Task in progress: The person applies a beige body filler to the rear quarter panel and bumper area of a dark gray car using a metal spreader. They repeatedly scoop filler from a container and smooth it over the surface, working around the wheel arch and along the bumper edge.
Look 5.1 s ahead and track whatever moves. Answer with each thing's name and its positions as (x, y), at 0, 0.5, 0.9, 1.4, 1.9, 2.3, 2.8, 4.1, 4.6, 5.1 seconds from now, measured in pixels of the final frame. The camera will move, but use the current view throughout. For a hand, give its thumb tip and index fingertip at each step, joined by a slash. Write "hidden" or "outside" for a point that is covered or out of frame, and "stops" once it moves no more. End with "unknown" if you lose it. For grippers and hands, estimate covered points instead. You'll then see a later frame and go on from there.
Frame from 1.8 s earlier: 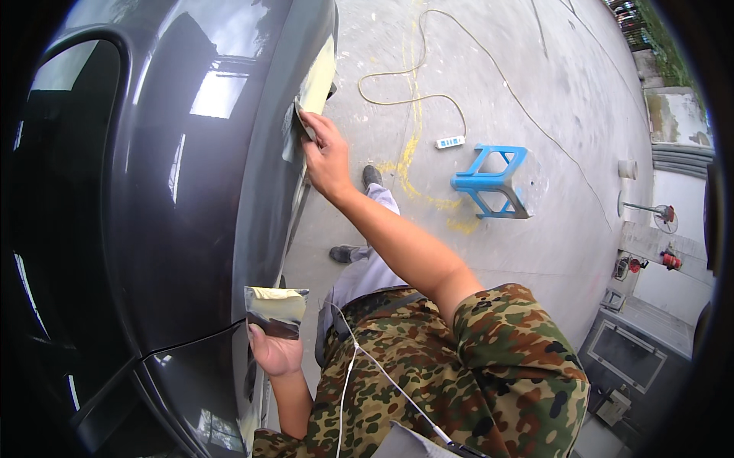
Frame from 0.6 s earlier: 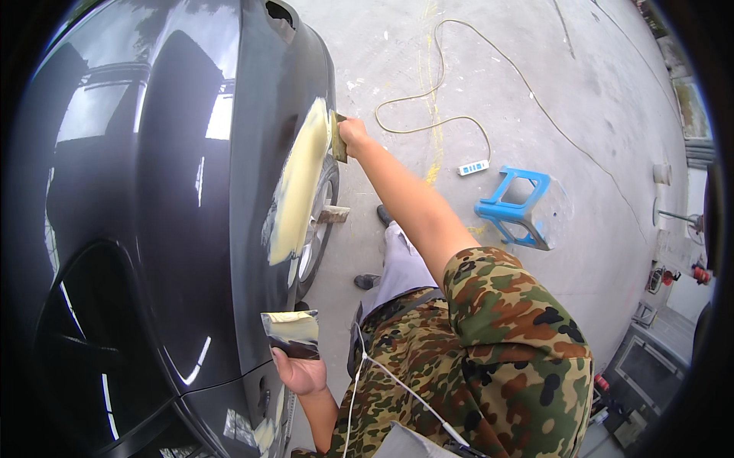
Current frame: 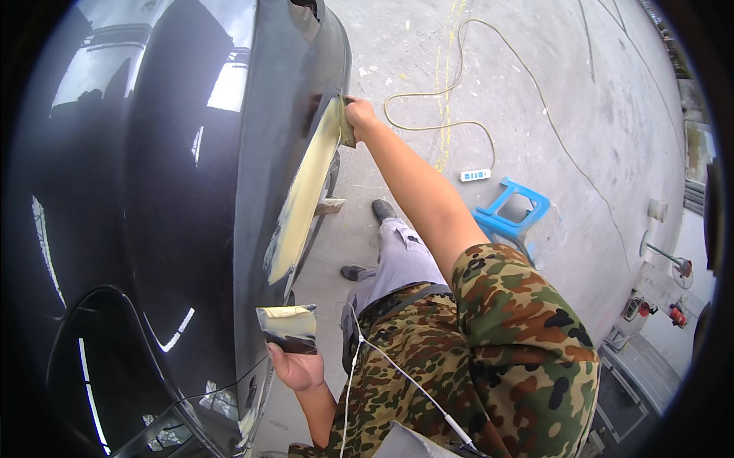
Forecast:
wide metal filler spreader: (346, 123) (344, 129) (314, 184) (289, 274) (343, 259) (355, 157) (355, 123) (303, 273) (329, 307) (359, 144)
metal scraper plate loaded with beige filler: hidden (286, 335) (270, 361) (270, 379) (279, 390) (291, 367) (301, 339) (283, 358) (316, 304) (293, 297)
right hand: (346, 111)/(337, 97) (344, 124)/(336, 104) (310, 198)/(312, 170) (289, 282)/(284, 266) (344, 255)/(341, 234) (355, 146)/(346, 127) (358, 107)/(347, 109) (312, 282)/(304, 261) (348, 305)/(330, 292) (360, 132)/(352, 118)

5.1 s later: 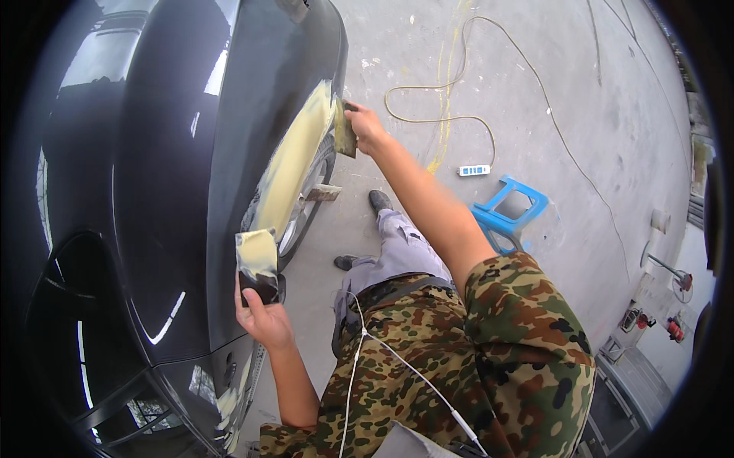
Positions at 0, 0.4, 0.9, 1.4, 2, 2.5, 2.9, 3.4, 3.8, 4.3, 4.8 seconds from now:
wide metal filler spreader: (344, 128) (342, 114) (330, 105) (290, 173) (265, 252) (325, 166) (335, 113) (340, 111) (322, 110) (288, 174) (263, 245)
metal scraper plate loaded with beige filler: (258, 266) (282, 281) (272, 296) (260, 322) (268, 347) (282, 337) (284, 296) (286, 296) (276, 308) (265, 333) (274, 349)
left hand: (243, 289)/(239, 264) (268, 300)/(267, 278) (257, 313)/(260, 291) (248, 336)/(249, 317) (256, 358)/(257, 341) (267, 352)/(269, 329) (267, 315)/(269, 292) (267, 313)/(269, 292) (260, 323)/(264, 303) (252, 344)/(255, 326) (262, 360)/(265, 344)
right hand: (345, 116)/(339, 103) (341, 99)/(336, 89) (328, 112)/(328, 93) (286, 181)/(286, 155) (262, 270)/(252, 262) (325, 174)/(325, 155) (336, 97)/(328, 92) (335, 91)/(333, 87) (321, 111)/(320, 95) (285, 181)/(284, 159) (258, 259)/(252, 246)

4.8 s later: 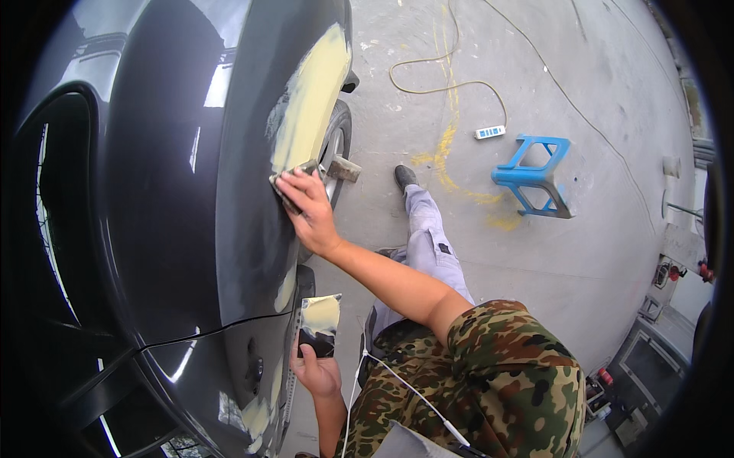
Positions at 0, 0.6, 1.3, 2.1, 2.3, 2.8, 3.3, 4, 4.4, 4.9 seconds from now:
wide metal filler spreader: (294, 180) (354, 72) (345, 58) (288, 149) (288, 201) (368, 84) (355, 57) (340, 54) (312, 98) (293, 200)
metal scraper plate loaded with beige filler: (319, 325) (351, 250) (348, 237) (341, 322) (338, 337) (352, 304) (343, 250) (336, 291) (329, 314) (331, 323)
left hand: (304, 342)/(305, 321) (330, 271)/(330, 249) (325, 258)/(329, 238) (322, 340)/(326, 318) (321, 358)/(322, 333) (333, 324)/(332, 299) (322, 272)/(323, 250) (315, 310)/(321, 288) (310, 332)/(315, 310) (311, 342)/(316, 317)
right hand: (289, 202)/(280, 181) (352, 61)/(344, 49) (342, 46)/(337, 36) (292, 159)/(287, 131) (285, 223)/(274, 200) (363, 71)/(358, 59) (348, 39)/(343, 44) (336, 56)/(337, 42) (306, 107)/(308, 81) (288, 222)/(281, 195)

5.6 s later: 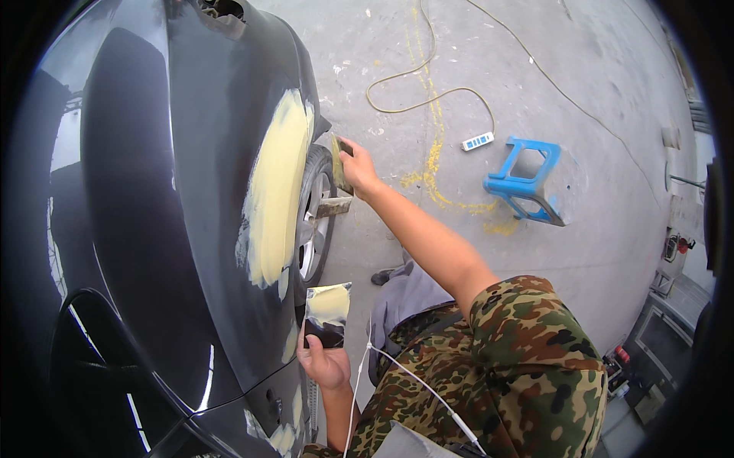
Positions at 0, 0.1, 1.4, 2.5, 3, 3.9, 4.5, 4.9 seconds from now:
wide metal filler spreader: (341, 164) (334, 143) (314, 115) (284, 255) (295, 303) (434, 267) (443, 289) (399, 258)
metal scraper plate loaded with beige filler: (327, 315) (324, 297) (308, 320) (309, 371) (325, 366) (382, 313) (384, 321) (331, 335)
left hand: (308, 335)/(310, 310) (304, 320)/(307, 295) (294, 340)/(299, 318) (295, 384)/(299, 366) (307, 381)/(310, 358) (359, 332)/(353, 305) (361, 339)/(358, 312) (312, 352)/(308, 331)
right hand: (340, 155)/(335, 141) (333, 135)/(328, 122) (313, 106)/(301, 93) (285, 260)/(275, 243) (305, 312)/(288, 304) (469, 259)/(436, 239) (450, 294)/(428, 288) (404, 256)/(396, 241)

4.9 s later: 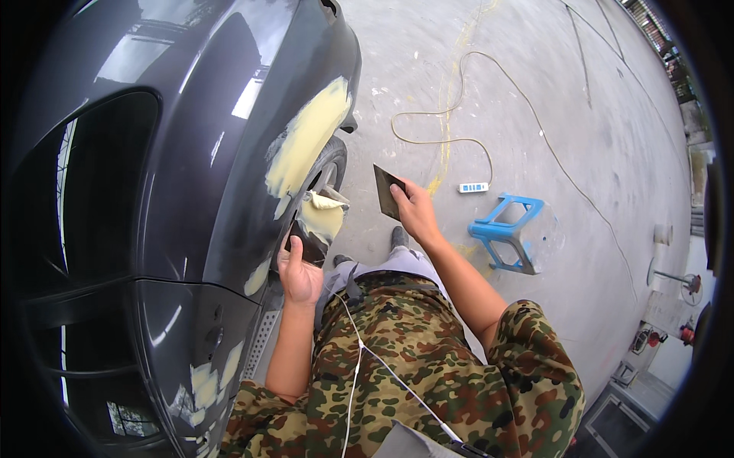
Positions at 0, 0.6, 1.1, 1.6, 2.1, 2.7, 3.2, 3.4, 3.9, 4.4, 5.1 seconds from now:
wide metal filler spreader: (389, 192) (385, 173) (382, 139) (351, 155) (342, 152) (339, 120) (336, 108) (335, 111) (367, 132) (348, 147) (333, 116)
metal scraper plate loaded with beige filler: (317, 226) (329, 185) (347, 153) (330, 168) (322, 172) (325, 164) (321, 164) (318, 166) (331, 154) (327, 137) (309, 165)
left hand: (293, 237)/(297, 217) (314, 185)/(319, 176) (335, 150)/(337, 147) (317, 165)/(319, 161) (308, 172)/(311, 164) (312, 165)/(313, 155) (307, 167)/(309, 156) (303, 168)/(304, 157) (321, 157)/(320, 152) (320, 141)/(314, 137) (299, 167)/(291, 164)
right hand: (393, 189)/(389, 179) (389, 168)/(387, 160) (386, 134)/(383, 130) (354, 151)/(353, 146) (346, 146)/(343, 142) (344, 117)/(341, 115) (344, 104)/(341, 103) (344, 105)/(340, 103) (374, 140)/(372, 128) (358, 150)/(354, 139) (342, 107)/(341, 104)

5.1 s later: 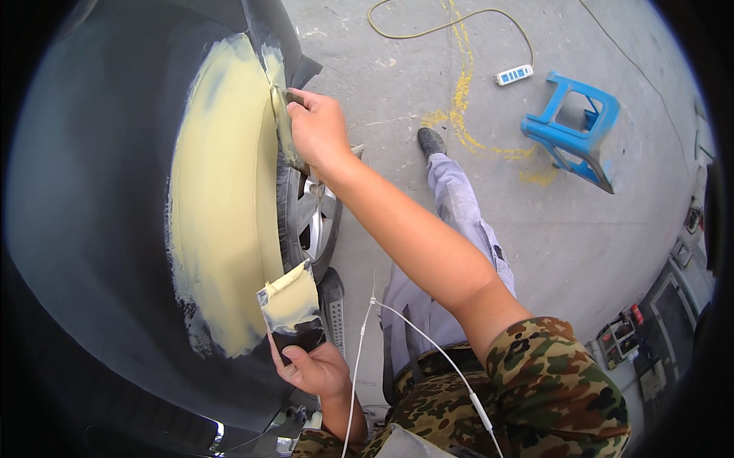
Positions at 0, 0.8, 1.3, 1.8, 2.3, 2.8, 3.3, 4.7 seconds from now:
wide metal filler spreader: (287, 128) (270, 124) (283, 221) (299, 127) (291, 120) (284, 129) (271, 157) (287, 293)
metal scraper plate loaded with beige filler: (292, 309) (302, 314) (304, 326) (310, 326) (308, 333) (308, 341) (317, 356) (316, 367)
left hand: (283, 356)/(269, 320) (290, 356)/(277, 320) (294, 370)/(280, 338) (298, 375)/(284, 338) (296, 378)/(285, 340) (296, 383)/(287, 348) (306, 389)/(296, 362) (308, 398)/(296, 378)
right hand: (292, 106)/(289, 92) (265, 145)/(271, 119) (292, 241)/(289, 212) (300, 106)/(290, 98) (289, 91)/(284, 82) (280, 118)/(275, 99) (277, 177)/(269, 146) (303, 311)/(282, 310)

